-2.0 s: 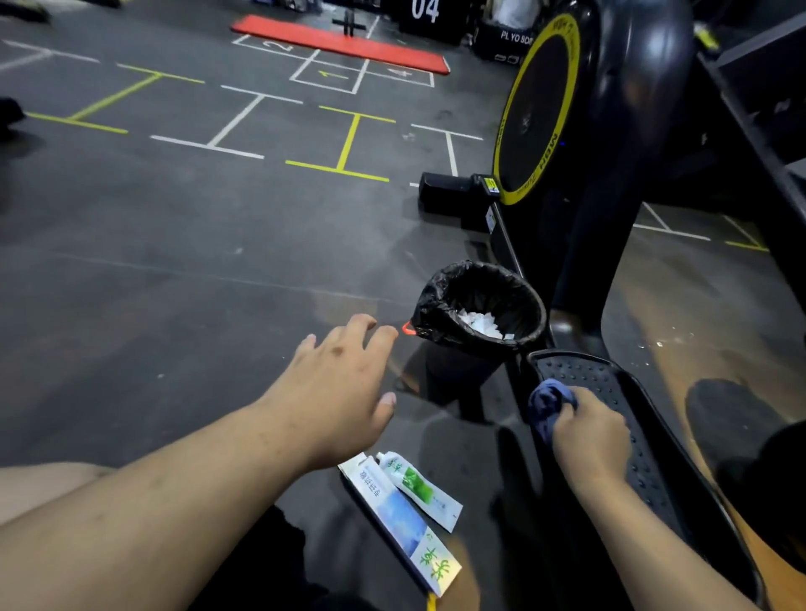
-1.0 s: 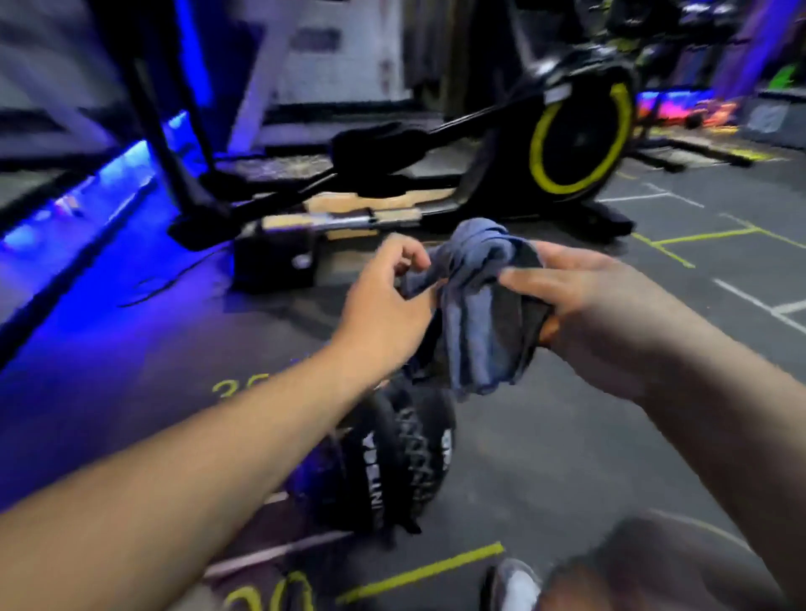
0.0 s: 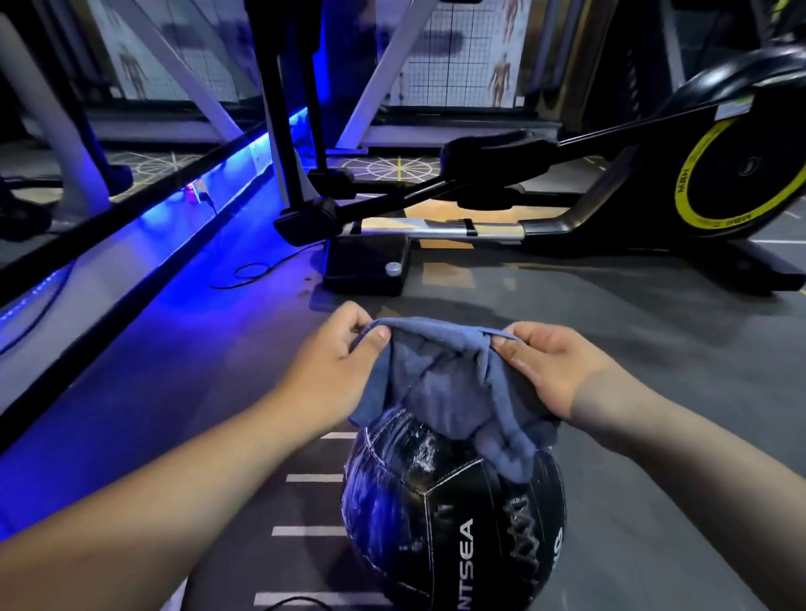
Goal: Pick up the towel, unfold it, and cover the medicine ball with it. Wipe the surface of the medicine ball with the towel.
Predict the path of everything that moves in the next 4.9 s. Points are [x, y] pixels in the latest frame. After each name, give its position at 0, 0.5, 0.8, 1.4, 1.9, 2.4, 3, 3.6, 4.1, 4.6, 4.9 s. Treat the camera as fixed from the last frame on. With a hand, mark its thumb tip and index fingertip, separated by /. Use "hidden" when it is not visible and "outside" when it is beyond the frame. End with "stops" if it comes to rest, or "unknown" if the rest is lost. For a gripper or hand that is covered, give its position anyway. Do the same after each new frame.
blue towel: [447, 384] [468, 451] [464, 445] [463, 441] [555, 461] [561, 464] [574, 469] [570, 490] [573, 465] [514, 480] [596, 445]
black medicine ball: [453, 506] [453, 506] [453, 506] [461, 497] [515, 506] [515, 505] [529, 514] [521, 523] [526, 536] [524, 543] [543, 543]
left hand: [388, 324]/[375, 341] [408, 446]/[407, 421] [383, 391]/[378, 380] [367, 390]/[368, 397] [420, 398]/[425, 402] [403, 427]/[402, 436] [447, 488]/[441, 468] [442, 437]/[452, 416] [456, 451]/[467, 418] [462, 458]/[477, 430] [482, 465]/[497, 431]
right hand: [488, 336]/[495, 368] [519, 405]/[541, 420] [511, 394]/[520, 371] [470, 466]/[498, 395] [567, 469]/[573, 418] [583, 472]/[584, 426] [584, 450]/[588, 414] [576, 481]/[562, 431] [555, 466]/[550, 421] [518, 508]/[492, 467] [582, 421]/[578, 429]

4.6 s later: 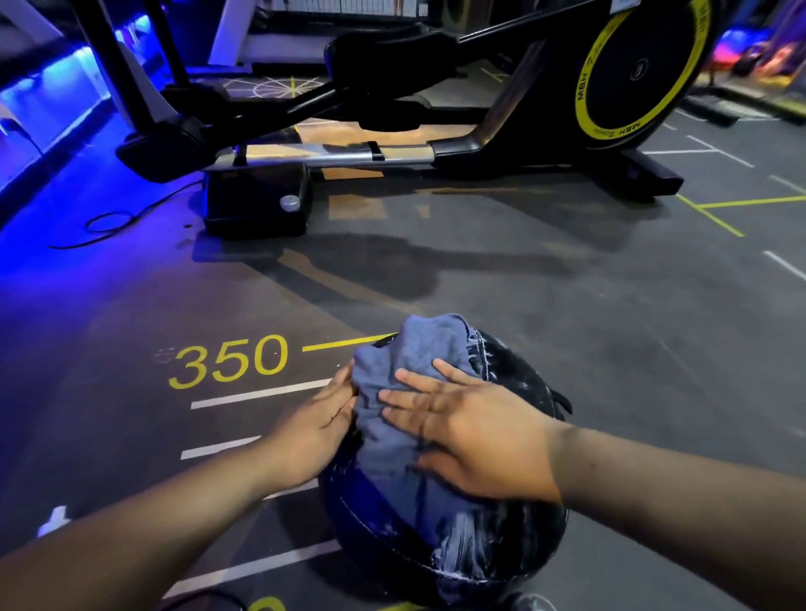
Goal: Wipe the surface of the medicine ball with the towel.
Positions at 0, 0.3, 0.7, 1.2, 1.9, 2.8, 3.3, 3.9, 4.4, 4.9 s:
blue towel: [416, 409] [505, 355] [450, 385] [445, 427] [471, 408] [457, 423] [456, 414] [522, 362] [458, 415] [462, 433]
black medicine ball: [443, 466] [460, 462] [463, 459] [466, 461] [476, 455] [472, 455] [481, 458] [479, 453] [474, 457] [474, 460]
left hand: [363, 396]/[378, 362] [385, 399]/[398, 359] [384, 393]/[398, 354] [415, 398]/[412, 360] [414, 404]/[408, 352] [404, 412]/[400, 355] [404, 417]/[406, 356] [410, 408]/[408, 352] [402, 402]/[399, 358] [388, 396]/[395, 350]
right hand: [421, 440]/[393, 400] [490, 332]/[487, 342] [443, 417]/[416, 381] [415, 435]/[420, 334] [459, 375]/[439, 352] [430, 406]/[414, 367] [425, 408]/[409, 372] [515, 327]/[510, 335] [459, 381]/[448, 346] [447, 458]/[424, 417]

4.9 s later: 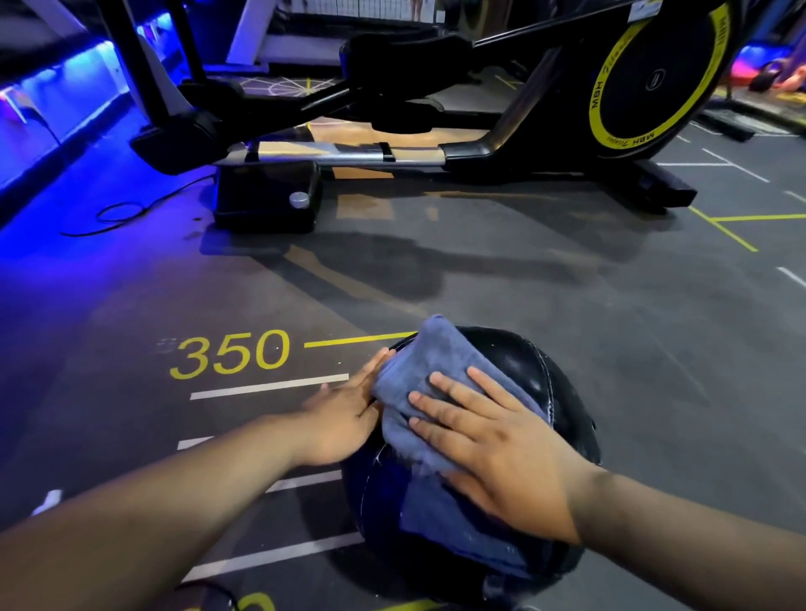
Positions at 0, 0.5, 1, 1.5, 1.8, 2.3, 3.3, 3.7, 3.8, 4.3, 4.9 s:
blue towel: [460, 435] [513, 403] [510, 388] [450, 403] [506, 386] [516, 390] [485, 392] [519, 373] [481, 383] [478, 391] [482, 401]
black medicine ball: [471, 464] [473, 463] [471, 462] [456, 448] [456, 434] [457, 436] [458, 432] [459, 431] [460, 431] [461, 430] [455, 426]
left hand: [387, 395]/[396, 348] [389, 406]/[388, 357] [409, 418]/[410, 365] [397, 400]/[397, 345] [398, 384]/[400, 332] [419, 353]/[425, 352] [404, 377]/[427, 344] [420, 369]/[434, 338] [418, 366]/[428, 332] [419, 365]/[432, 333] [408, 359]/[426, 334]
right hand: [444, 460]/[421, 416] [521, 361]/[524, 336] [504, 355]/[489, 325] [436, 426]/[418, 382] [516, 351]/[514, 325] [524, 349]/[516, 326] [474, 405]/[477, 363] [494, 387]/[493, 349] [461, 435]/[449, 385] [472, 415]/[486, 394] [470, 423]/[473, 351]

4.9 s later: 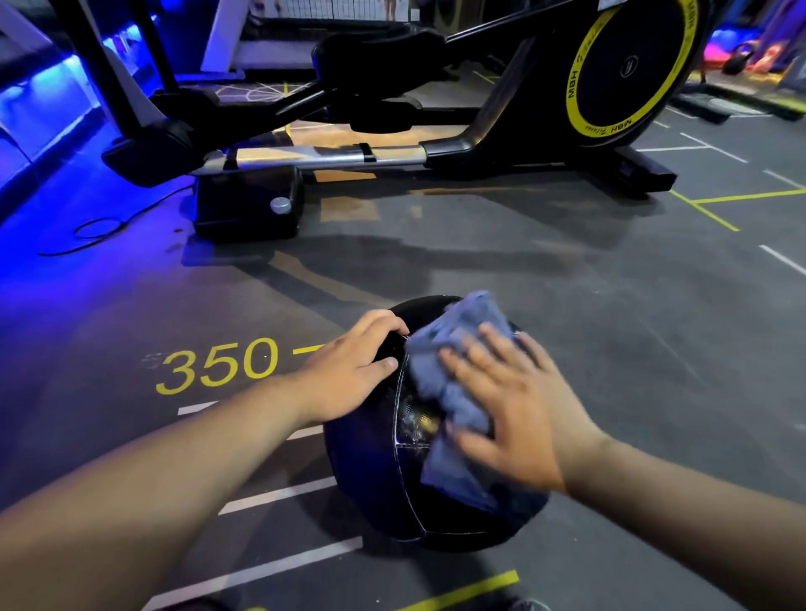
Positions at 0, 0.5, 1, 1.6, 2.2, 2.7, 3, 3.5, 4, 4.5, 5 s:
blue towel: [469, 397] [441, 449] [459, 413] [486, 402] [447, 407] [486, 395] [514, 407] [497, 399] [494, 418] [452, 416] [435, 384]
black medicine ball: [443, 423] [448, 424] [448, 425] [450, 424] [447, 423] [441, 424] [438, 426] [431, 433] [422, 434] [383, 433] [384, 424]
left hand: [392, 359]/[409, 333] [388, 363]/[411, 335] [419, 375]/[414, 335] [391, 371]/[420, 331] [373, 377]/[408, 334] [359, 371]/[400, 335] [358, 376]/[380, 344] [375, 378]/[368, 352] [365, 362]/[356, 341] [325, 400]/[356, 325] [356, 373]/[375, 308]
right hand: [458, 420]/[457, 346] [439, 492]/[406, 467] [434, 448]/[415, 379] [490, 391]/[473, 350] [437, 465]/[406, 424] [482, 417]/[465, 365] [500, 357]/[504, 326] [486, 374]/[474, 338] [502, 356]/[493, 347] [444, 400]/[455, 321] [415, 383]/[409, 336]

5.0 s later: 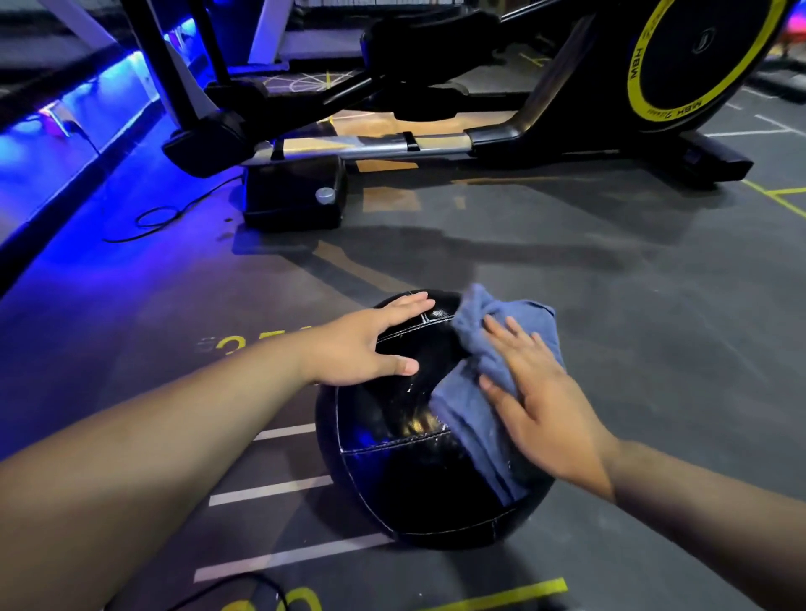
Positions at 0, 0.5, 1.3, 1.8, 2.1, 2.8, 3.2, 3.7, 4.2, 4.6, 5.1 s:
blue towel: [496, 384] [507, 396] [524, 360] [513, 355] [492, 379] [490, 369] [537, 370] [563, 396] [576, 388] [484, 388] [602, 445]
black medicine ball: [438, 421] [451, 423] [480, 418] [485, 420] [482, 419] [479, 411] [485, 409] [481, 407] stops
left hand: [411, 368]/[430, 302] [401, 383]/[442, 313] [413, 404]/[440, 330] [423, 413]/[449, 325] [407, 400]/[433, 337] [407, 394]/[432, 322] [411, 380]/[443, 321] [409, 382]/[438, 325] [399, 369]/[427, 322] [407, 375]/[427, 325] [405, 370]/[430, 318]
right hand: [475, 382]/[468, 332] [498, 399]/[479, 346] [499, 325]/[490, 291] [495, 319]/[484, 296] [483, 411]/[459, 363] [471, 403]/[450, 358] [538, 330]/[530, 309] [552, 398]/[554, 355] [586, 365]/[577, 345] [492, 439]/[471, 396] [615, 424]/[609, 400]

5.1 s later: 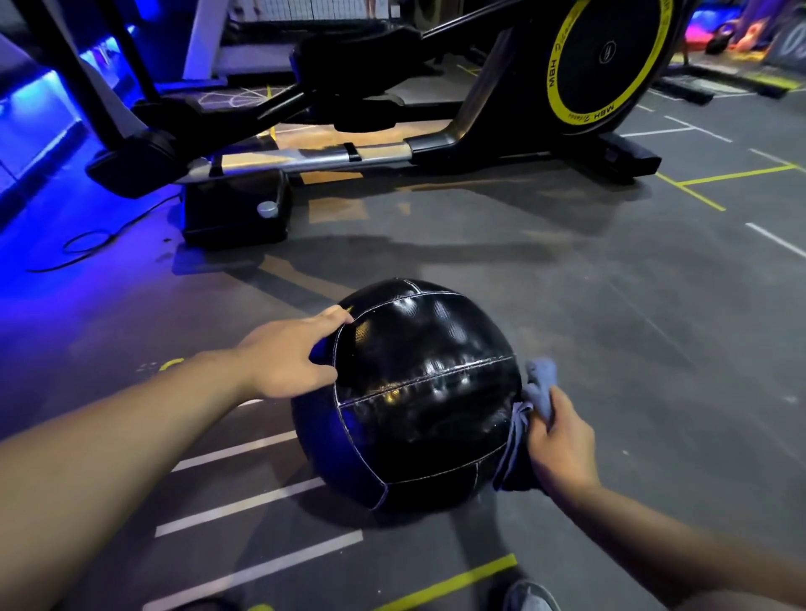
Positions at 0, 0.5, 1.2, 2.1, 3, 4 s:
blue towel: [526, 422] [503, 335] [477, 369] [395, 351] [524, 376] [422, 381]
left hand: [334, 372]/[358, 320] [343, 368]/[362, 319] [336, 375]/[359, 321] [335, 383]/[371, 319] [347, 376]/[357, 326] [367, 380]/[342, 333]
right hand: [536, 401]/[530, 380] [506, 311]/[507, 306] [488, 351]/[485, 316] [406, 348]/[393, 326] [524, 341]/[521, 325] [444, 416]/[411, 394]

